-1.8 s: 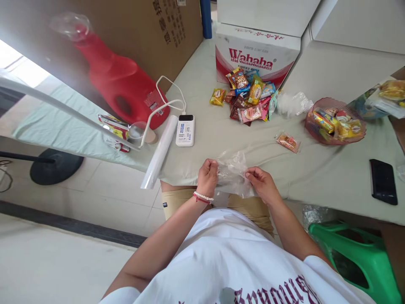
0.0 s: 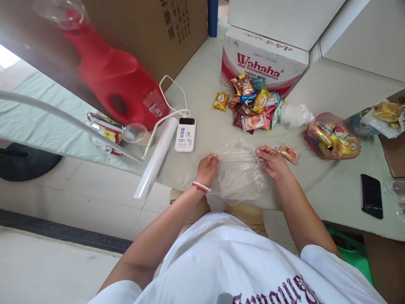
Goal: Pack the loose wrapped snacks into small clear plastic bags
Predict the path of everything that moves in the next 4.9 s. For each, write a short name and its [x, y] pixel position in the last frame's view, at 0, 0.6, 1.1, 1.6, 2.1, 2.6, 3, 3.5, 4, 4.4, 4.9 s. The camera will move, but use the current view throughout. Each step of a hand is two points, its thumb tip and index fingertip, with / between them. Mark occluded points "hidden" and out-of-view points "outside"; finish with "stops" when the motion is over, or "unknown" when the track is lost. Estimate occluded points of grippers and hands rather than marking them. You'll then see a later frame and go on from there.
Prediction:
clear plastic bag: [240, 172] [238, 167] [245, 167] [245, 165] [249, 167] [244, 168] [243, 167] [244, 169] [246, 167] [245, 166] [242, 166]
pale pink snack packet: [254, 122] [254, 122] [254, 122] [254, 122] [254, 122] [254, 122] [265, 131] [290, 151] [270, 141] [272, 124] [271, 191]
pink and orange snack packet: [289, 154] [289, 154] [289, 154] [289, 154] [289, 154] [289, 153] [290, 153] [290, 153] [272, 145] [273, 127] [271, 191]
left hand: [216, 152]/[217, 163] [208, 159]/[209, 170] [227, 165]/[237, 161] [230, 177]/[231, 158] [226, 177]/[224, 156] [222, 183]/[219, 158] [223, 182]/[221, 157] [223, 175]/[222, 155] [224, 182]/[221, 157] stops
right hand: [255, 152]/[257, 152] [259, 141]/[259, 135] [238, 141]/[235, 139] [251, 141]/[252, 136] [298, 130]/[297, 126] [265, 140]/[261, 131] [265, 137]/[266, 133] [287, 157]/[294, 156] [261, 149]/[263, 149] [269, 134]/[269, 130] [278, 199]/[271, 193]

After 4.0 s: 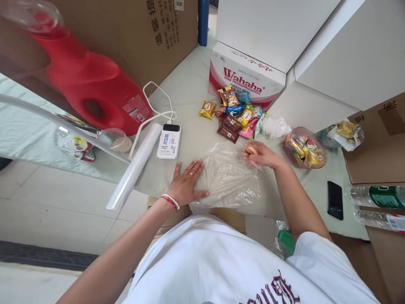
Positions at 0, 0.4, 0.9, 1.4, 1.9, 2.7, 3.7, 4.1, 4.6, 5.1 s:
clear plastic bag: [229, 176] [228, 174] [224, 174] [225, 174] [225, 175] [228, 178] [225, 165] [229, 164] [226, 161] [218, 169]
pale pink snack packet: [251, 152] [254, 136] [251, 198] [222, 172] [222, 173] [225, 171] [225, 171] [225, 171] [225, 168] [220, 170]
pink and orange snack packet: [252, 155] [254, 139] [251, 198] [222, 173] [222, 173] [225, 171] [225, 171] [225, 171] [225, 168] [220, 170]
left hand: [207, 190]/[205, 165] [207, 191]/[205, 165] [206, 193]/[204, 165] [207, 193]/[204, 163] [207, 192]/[202, 163] [200, 207]/[206, 183] [195, 163]/[194, 164] [213, 165]/[213, 167] [213, 161]/[205, 148] [197, 163]/[201, 163]
right hand: [243, 159]/[245, 159] [250, 145]/[251, 141] [257, 206]/[251, 201] [229, 181]/[225, 171] [227, 179]/[224, 168] [246, 201]/[242, 197] [249, 164]/[254, 169] [249, 162]/[253, 168] [226, 149]/[226, 145] [229, 178]/[216, 175]

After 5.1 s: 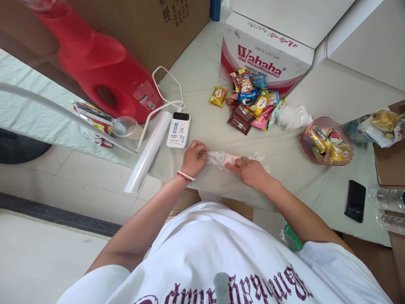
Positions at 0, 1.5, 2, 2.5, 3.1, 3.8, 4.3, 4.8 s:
clear plastic bag: [228, 160] [243, 163] [261, 164] [295, 148] [333, 130] stops
pale pink snack packet: [229, 161] [241, 163] [260, 164] [294, 148] [333, 130] stops
pink and orange snack packet: [229, 161] [240, 162] [258, 163] hidden hidden hidden hidden hidden
clear plastic bag: hidden hidden hidden hidden hidden [248, 176] [237, 165] [238, 162]
left hand: [207, 153]/[211, 154] [242, 162]/[236, 161] [237, 186]/[242, 171] [212, 181]/[211, 172] [210, 182]/[211, 175] [244, 175]/[245, 178] [222, 161]/[220, 164] [225, 173]/[224, 172]
right hand: [238, 170]/[226, 166] [251, 169]/[247, 165] [269, 164]/[266, 160] unknown

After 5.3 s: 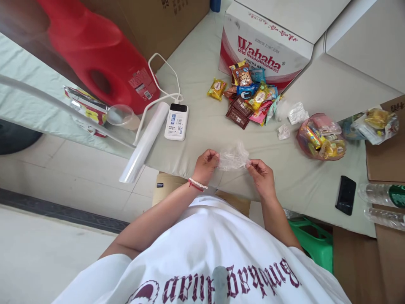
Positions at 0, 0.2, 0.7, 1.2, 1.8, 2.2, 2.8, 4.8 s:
clear plastic bag: [233, 157] [233, 161] [232, 160] [232, 159] [238, 168] [239, 170] [233, 166] [235, 162]
left hand: [222, 154]/[218, 159] [222, 156]/[218, 160] [216, 157]/[211, 161] [222, 161]/[215, 164] [233, 165]/[227, 157] [225, 146]/[222, 151] [216, 148]/[213, 157] [214, 166]/[219, 154]
right hand: [246, 165]/[245, 164] [253, 165]/[251, 164] [245, 158]/[245, 158] [240, 160]/[240, 160] [255, 163]/[256, 164] [261, 177]/[261, 169] [257, 157]/[256, 158] unknown

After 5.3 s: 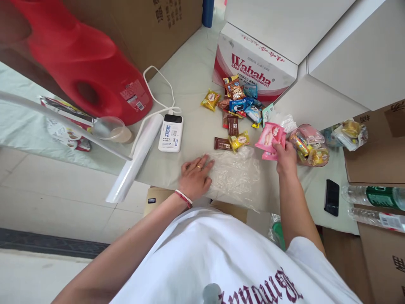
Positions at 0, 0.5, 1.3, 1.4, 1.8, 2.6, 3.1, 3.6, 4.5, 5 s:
clear plastic bag: [235, 175] [232, 178] [232, 177] [233, 177] [230, 178] [228, 168] [230, 166] [234, 173] [219, 172] [223, 165]
bright pink snack packets: hidden [259, 169] [223, 170] [224, 171] [229, 170] [229, 170] [233, 165] [232, 172] [217, 171] [223, 165]
left hand: [208, 175]/[214, 163] [215, 173]/[214, 156] [210, 168]/[213, 155] [210, 168]/[213, 154] [203, 172]/[213, 164] [203, 168]/[205, 167] [224, 173]/[233, 171] [231, 163]/[230, 163] [199, 173]/[200, 177] [204, 163]/[200, 158]

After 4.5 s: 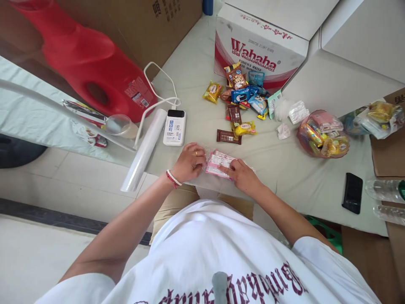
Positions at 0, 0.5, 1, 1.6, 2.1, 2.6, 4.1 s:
clear plastic bag: [221, 165] [224, 159] [228, 157] [224, 158] [225, 160] [224, 156] [339, 129]
bright pink snack packets: [221, 164] [226, 158] [228, 157] [224, 157] [228, 159] [227, 155] [338, 129]
left hand: [201, 165]/[203, 170] [207, 156]/[203, 151] [231, 164]/[233, 158] [229, 170]/[233, 162] [224, 158]/[229, 154] [217, 157]/[213, 147] [189, 191]/[186, 190]
right hand: [229, 174]/[218, 168] [233, 170]/[225, 164] [239, 169]/[234, 164] [234, 154]/[232, 156] [232, 152]/[231, 152] [217, 169]/[218, 154] [353, 121]/[365, 131]

